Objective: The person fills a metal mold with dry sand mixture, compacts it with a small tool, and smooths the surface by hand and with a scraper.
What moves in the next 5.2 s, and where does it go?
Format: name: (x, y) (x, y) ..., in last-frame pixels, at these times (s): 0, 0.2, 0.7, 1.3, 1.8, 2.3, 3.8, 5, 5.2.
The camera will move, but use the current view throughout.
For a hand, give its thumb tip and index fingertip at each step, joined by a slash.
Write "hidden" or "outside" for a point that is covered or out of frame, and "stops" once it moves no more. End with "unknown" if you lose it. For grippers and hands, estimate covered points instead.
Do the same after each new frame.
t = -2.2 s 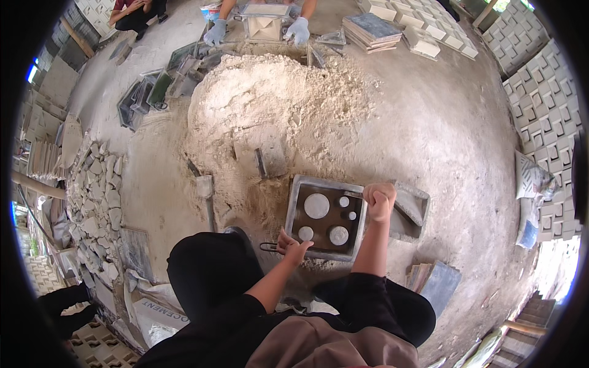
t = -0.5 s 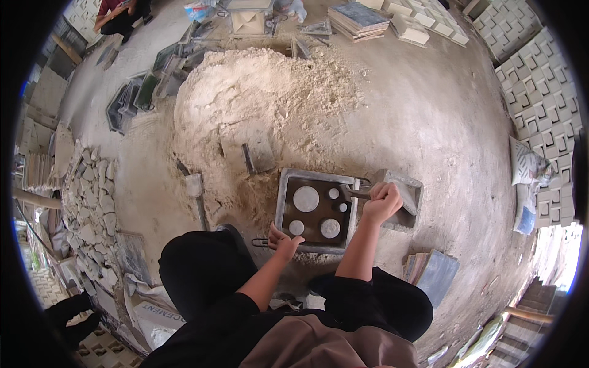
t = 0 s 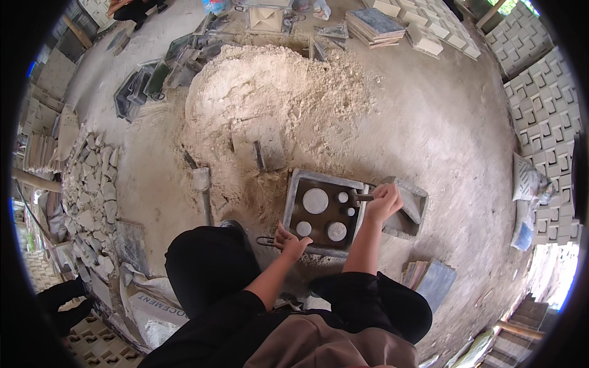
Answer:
small metal hammer-like tamping tool: (363, 198) (365, 203) (365, 203) (355, 196) (362, 196) (366, 205) (364, 232) (361, 240) (364, 231)
right hand: (393, 187)/(384, 199) (395, 193)/(382, 206) (399, 188)/(386, 197) (380, 172)/(370, 183) (391, 175)/(380, 186) (398, 190)/(386, 199) (380, 209)/(370, 224) (377, 227)/(367, 235) (381, 216)/(372, 225)

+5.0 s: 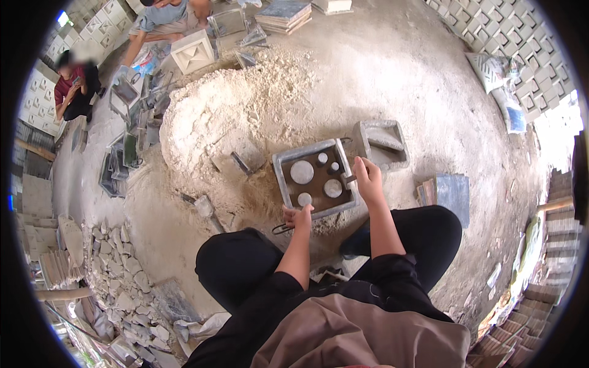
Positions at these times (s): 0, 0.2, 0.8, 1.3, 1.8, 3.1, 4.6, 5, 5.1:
small metal hammer-like tamping tool: (352, 178) (351, 171) (340, 155) (340, 148) (347, 168) (348, 161) (348, 165) (350, 173) (348, 179)
right hand: (357, 160)/(355, 172) (357, 150)/(355, 163) (345, 127)/(342, 141) (345, 118)/(344, 135) (355, 139)/(352, 156) (359, 129)/(356, 146) (367, 132)/(364, 150) (362, 144)/(358, 165) (357, 148)/(352, 168)

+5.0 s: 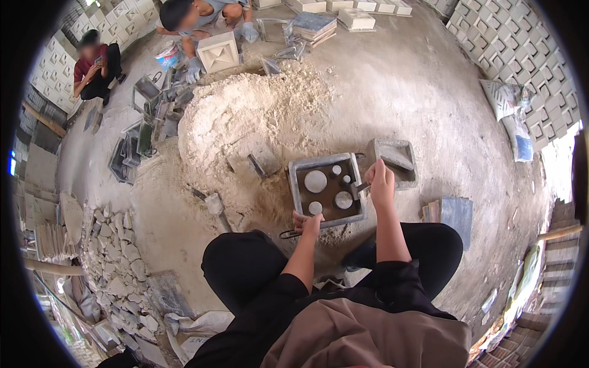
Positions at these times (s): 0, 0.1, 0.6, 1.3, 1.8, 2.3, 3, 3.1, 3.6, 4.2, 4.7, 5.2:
small metal hammer-like tamping tool: (363, 187) (361, 192) (365, 201) (359, 205) (360, 204) (364, 202) (361, 203) (360, 200) (360, 206) (354, 210) (355, 213) (350, 212)
right hand: (377, 160)/(371, 179) (371, 164)/(365, 182) (385, 173)/(373, 191) (369, 181)/(363, 201) (372, 178)/(365, 197) (383, 174)/(376, 192) (372, 177)/(365, 195) (374, 173)/(366, 192) (362, 182)/(361, 199) (369, 186)/(371, 201) (380, 193)/(379, 210) (374, 195)/(369, 214)

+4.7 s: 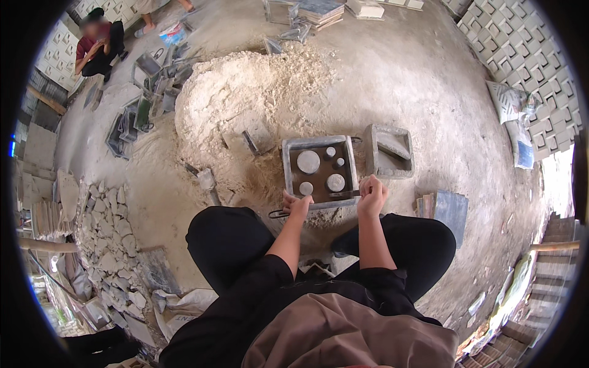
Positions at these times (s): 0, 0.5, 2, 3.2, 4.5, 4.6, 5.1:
small metal hammer-like tamping tool: (346, 194) (341, 192) (336, 190) (306, 190) (299, 190) stops
left hand: (311, 199)/(282, 191) (304, 195)/(284, 192) (298, 191)/(288, 197) (290, 198)/(292, 198) (297, 197)/(297, 202) (295, 195)/(295, 201) (292, 195)/(295, 199)
right hand: (373, 176)/(370, 193) (367, 177)/(361, 196) (363, 173)/(356, 192) (332, 178)/(328, 196) (315, 186)/(316, 203) stops

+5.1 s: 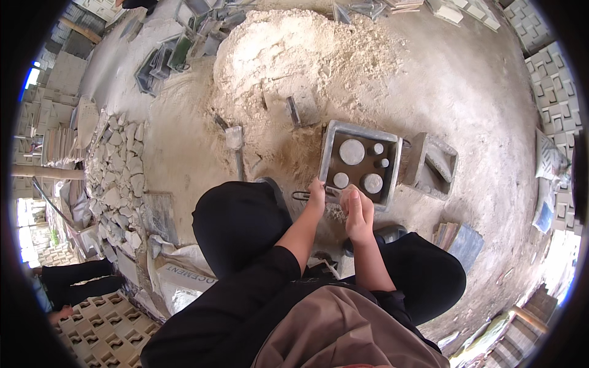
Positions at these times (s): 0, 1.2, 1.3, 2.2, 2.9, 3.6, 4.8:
small metal hammer-like tamping tool: (334, 191) (354, 196) (358, 195) (358, 191) (364, 191) (372, 195) (372, 192)
right hand: (354, 190)/(347, 208) (397, 181)/(386, 204) (400, 185)/(386, 204) (374, 186)/(379, 205) (379, 175)/(381, 192) (383, 186)/(386, 205) (418, 181)/(397, 194)

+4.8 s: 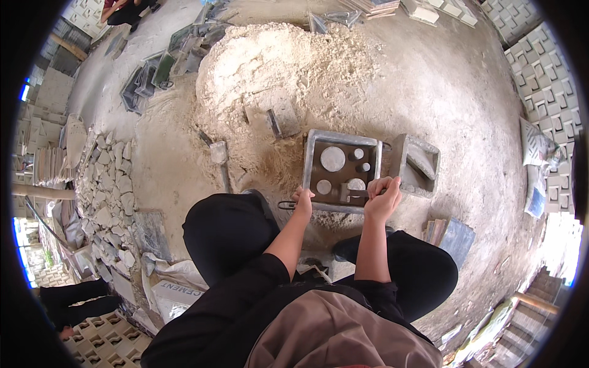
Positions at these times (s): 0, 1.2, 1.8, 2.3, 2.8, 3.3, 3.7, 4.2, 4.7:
small metal hammer-like tamping tool: (355, 193) (347, 193) (349, 193) (342, 193) (346, 193) (340, 193) (341, 192) stops
right hand: (401, 179)/(380, 193) (385, 181)/(368, 195) (394, 177)/(374, 194) (379, 175)/(361, 193) (388, 174)/(368, 194) (365, 172)/(353, 192) (372, 174)/(353, 192) (379, 180)/(358, 201) (375, 176)/(361, 198)

